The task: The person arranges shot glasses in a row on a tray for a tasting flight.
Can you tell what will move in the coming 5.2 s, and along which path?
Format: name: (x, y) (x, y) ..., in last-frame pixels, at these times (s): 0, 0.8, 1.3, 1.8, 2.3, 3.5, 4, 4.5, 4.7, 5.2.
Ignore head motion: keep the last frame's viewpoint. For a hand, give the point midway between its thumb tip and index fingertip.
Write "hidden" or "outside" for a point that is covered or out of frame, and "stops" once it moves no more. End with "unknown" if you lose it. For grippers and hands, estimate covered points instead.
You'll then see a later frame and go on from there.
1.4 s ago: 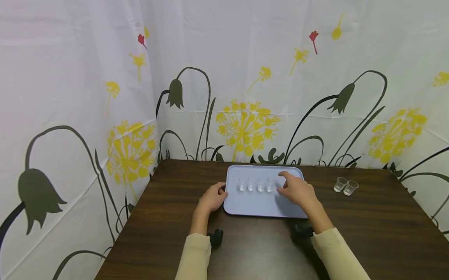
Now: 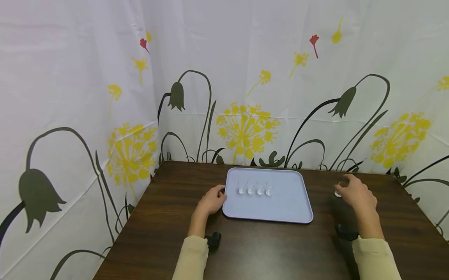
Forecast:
clear shot glass: (341, 189) (340, 189) (333, 189) (332, 188) (328, 185) (295, 185) (285, 187) (281, 188) stops
right hand: (330, 180) (330, 185) (324, 186) (322, 186) (316, 184) (284, 184) (274, 186) (271, 187) stops

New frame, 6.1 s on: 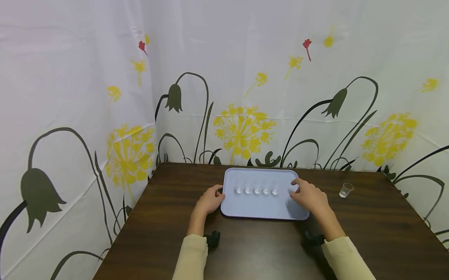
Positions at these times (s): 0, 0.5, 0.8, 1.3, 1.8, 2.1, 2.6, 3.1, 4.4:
clear shot glass: (346, 190) (346, 190) (346, 190) (346, 190) (346, 191) (346, 190) (346, 191) (347, 191) (317, 185)
right hand: (282, 189) (306, 176) (324, 174) (334, 182) (337, 185) (335, 189) (334, 187) (334, 187) (303, 184)

